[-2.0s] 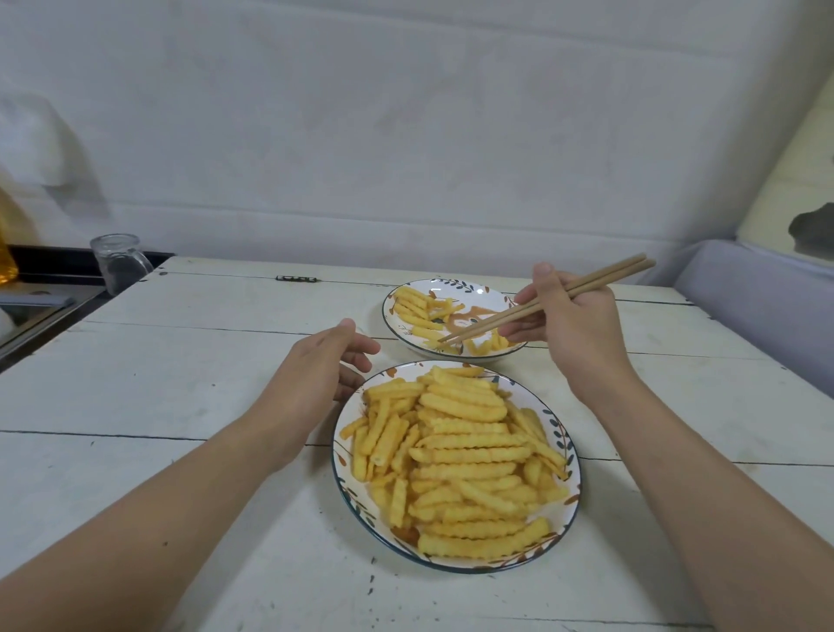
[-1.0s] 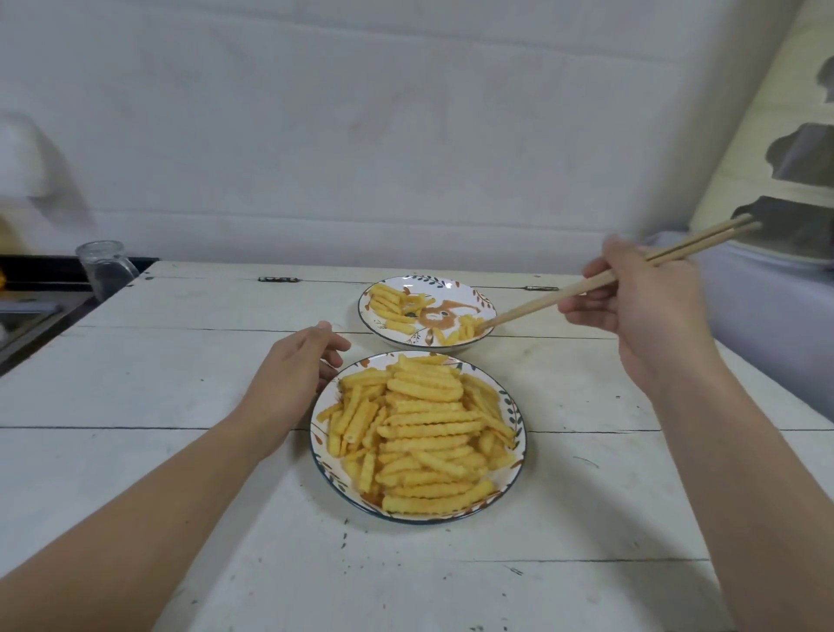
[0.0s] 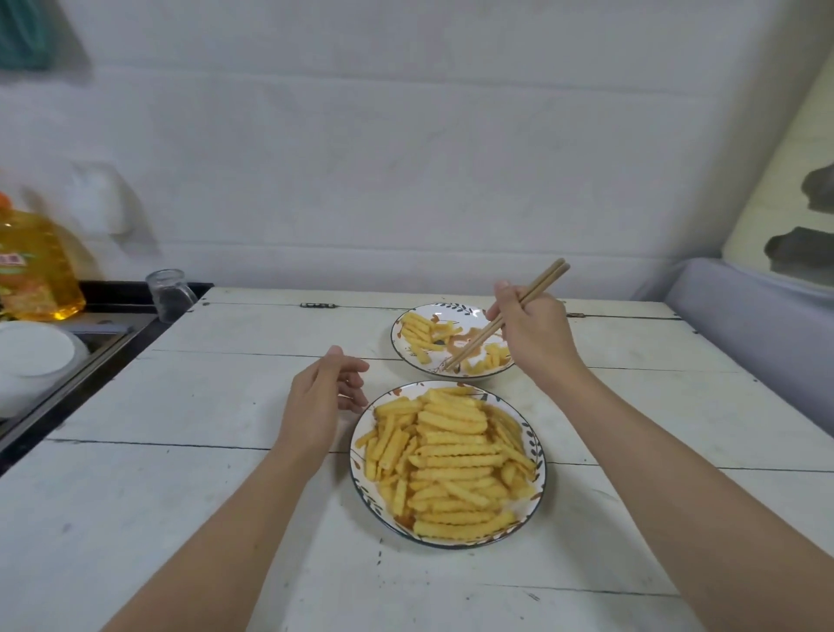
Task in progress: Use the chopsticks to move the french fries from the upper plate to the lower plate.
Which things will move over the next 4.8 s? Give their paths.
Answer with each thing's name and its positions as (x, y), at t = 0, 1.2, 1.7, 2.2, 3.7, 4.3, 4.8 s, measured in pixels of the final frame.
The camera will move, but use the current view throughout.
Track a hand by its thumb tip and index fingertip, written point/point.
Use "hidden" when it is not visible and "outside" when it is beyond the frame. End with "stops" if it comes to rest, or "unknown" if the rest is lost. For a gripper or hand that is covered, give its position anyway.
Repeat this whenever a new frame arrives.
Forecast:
pair of wooden chopsticks: (506, 315) (474, 284) (481, 286) (496, 279) (457, 299) (501, 279) (514, 341)
left hand: (335, 347)/(367, 371) (326, 360)/(351, 378) (333, 353)/(357, 378) (331, 351)/(357, 375) (336, 352)/(360, 380) (336, 353)/(360, 381) (343, 358)/(366, 387)
right hand: (503, 276)/(489, 318) (444, 250)/(452, 295) (468, 261)/(463, 289) (495, 243)/(479, 283) (438, 284)/(443, 307) (502, 241)/(483, 280) (482, 294)/(497, 353)

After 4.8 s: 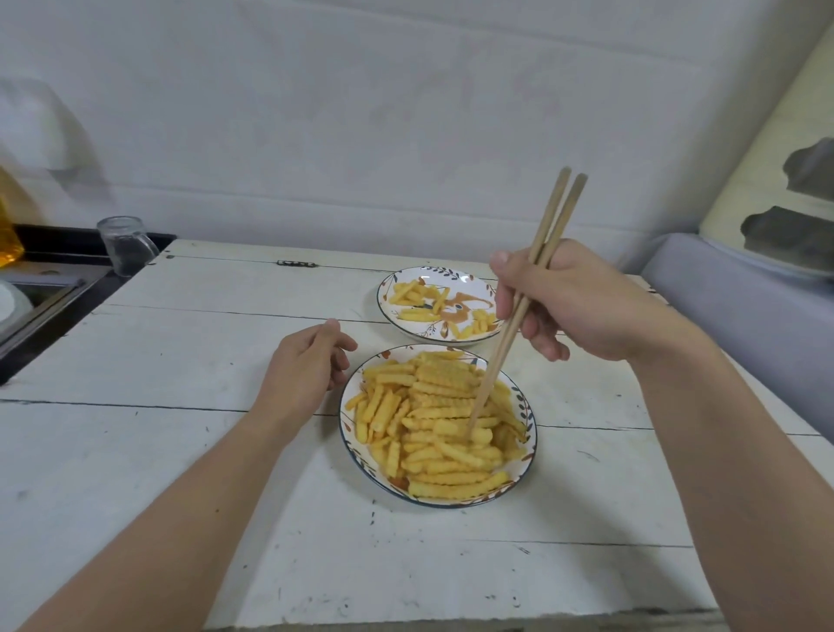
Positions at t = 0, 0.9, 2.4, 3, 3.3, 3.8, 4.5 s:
pair of wooden chopsticks: (521, 302) (541, 303) (556, 277) (583, 248) (510, 267) (522, 260) (513, 244)
right hand: (490, 251)/(503, 315) (479, 304)/(517, 341) (552, 206)/(540, 273) (567, 208)/(563, 250) (508, 241)/(492, 266) (529, 222)/(503, 261) (496, 194)/(488, 242)

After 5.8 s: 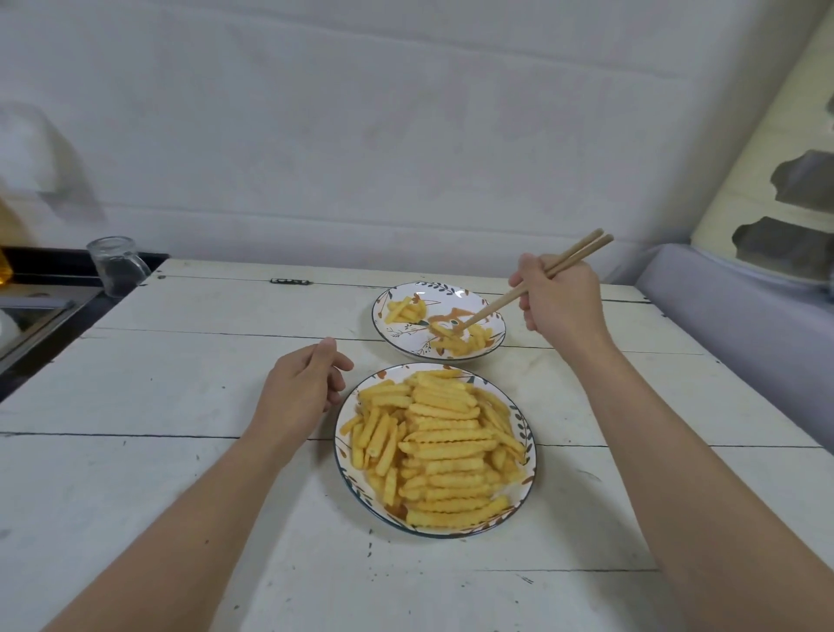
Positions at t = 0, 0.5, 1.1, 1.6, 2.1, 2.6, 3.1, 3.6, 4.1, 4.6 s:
pair of wooden chopsticks: (530, 284) (511, 293) (550, 294) (539, 316) (568, 312) (579, 328) (541, 305) (456, 272) (561, 317) (583, 309)
long crinkle-cut french fry: hidden hidden hidden (449, 339) (447, 353) (440, 400) (440, 400) (440, 400) (440, 400) hidden
right hand: (528, 259)/(512, 286) (503, 262)/(491, 295) (532, 241)/(533, 298) (537, 288)/(515, 314) (594, 263)/(564, 303) (587, 269)/(579, 321) (550, 273)/(525, 299) (463, 243)/(443, 273) (570, 265)/(557, 308) (592, 262)/(582, 300)

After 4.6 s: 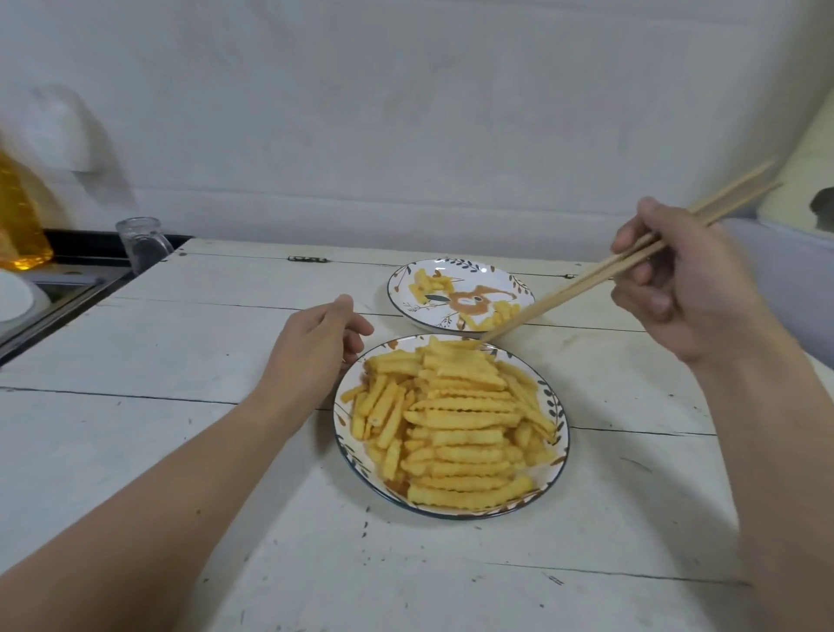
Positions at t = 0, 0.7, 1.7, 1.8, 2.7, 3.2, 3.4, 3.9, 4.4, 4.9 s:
pair of wooden chopsticks: (628, 258) (476, 244) (582, 246) (539, 245) (602, 271) (554, 251) (512, 250) (615, 238) (698, 243) (588, 274)
right hand: (639, 202)/(627, 243) (472, 210)/(461, 246) (586, 212)/(560, 244) (539, 213)/(524, 245) (618, 205)/(592, 261) (557, 216)/(537, 250) (506, 220)/(493, 252) (651, 180)/(596, 234) (697, 192)/(671, 243) (582, 235)/(562, 276)

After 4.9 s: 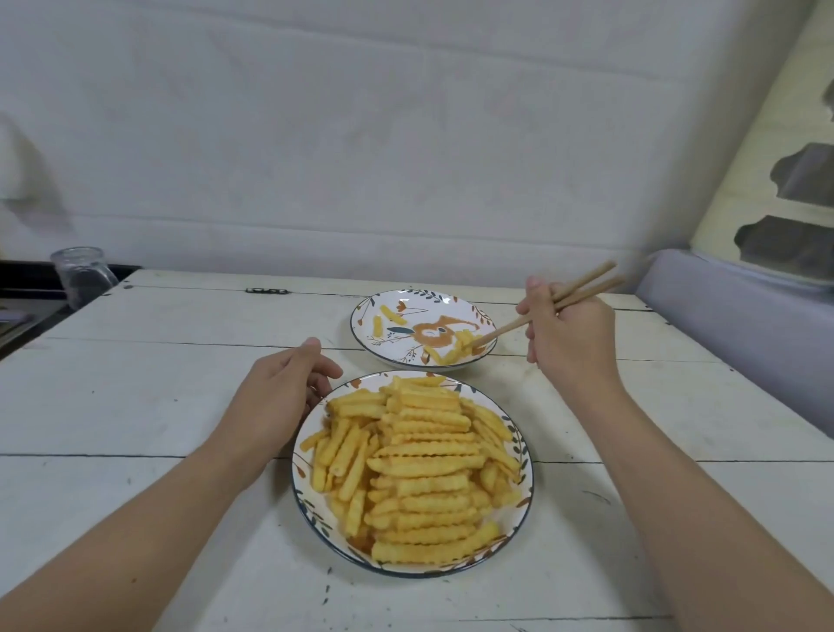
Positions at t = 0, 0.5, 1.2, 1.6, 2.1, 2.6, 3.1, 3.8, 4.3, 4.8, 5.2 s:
pair of wooden chopsticks: (545, 310) (548, 297) (546, 302) (515, 317) (528, 317) (614, 291) (603, 283) (527, 309) (519, 310) (545, 307) (557, 301)
short thick french fry: (464, 343) (399, 339) (330, 512) stops
short crinkle-cut french fry: hidden hidden hidden hidden hidden hidden hidden (441, 357) (376, 379) (359, 420) (359, 420)
left hand: (311, 336)/(340, 374) (288, 331)/(324, 363) (291, 333)/(328, 364) (294, 332)/(329, 365) (294, 332)/(329, 367) (303, 333)/(339, 377) (304, 333)/(338, 375) (303, 333)/(338, 376) (294, 331)/(332, 370) stops
right hand: (537, 273)/(520, 312) (573, 245)/(544, 287) (553, 264)/(526, 296) (515, 287)/(498, 313) (528, 284)/(508, 313) (637, 224)/(594, 284) (610, 237)/(584, 279) (518, 272)/(504, 311) (530, 259)/(510, 305) (540, 280)/(522, 309) (564, 259)/(532, 303)

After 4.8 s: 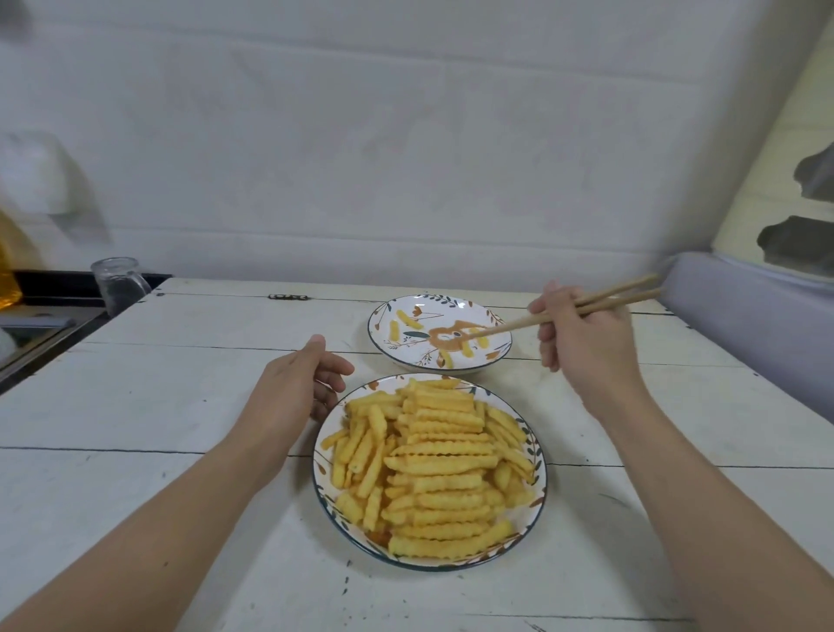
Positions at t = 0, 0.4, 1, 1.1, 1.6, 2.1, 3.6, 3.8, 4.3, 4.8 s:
pair of wooden chopsticks: (558, 311) (569, 305) (613, 302) (574, 311) (540, 312) (570, 297) (585, 308) (548, 316) (557, 302) (563, 279)
small thin french fry: hidden hidden (467, 347) (467, 347) (412, 372) (391, 417) stops
small french fry piece: hidden hidden hidden hidden hidden hidden (472, 332) (471, 332) (418, 353) (376, 452)
right hand: (552, 285)/(535, 313) (576, 263)/(545, 307) (620, 264)/(591, 297) (576, 281)/(555, 309) (564, 251)/(531, 302) (580, 252)/(559, 295) (588, 272)/(560, 303) (547, 290)/(531, 314) (586, 246)/(549, 296) (569, 235)/(547, 274)

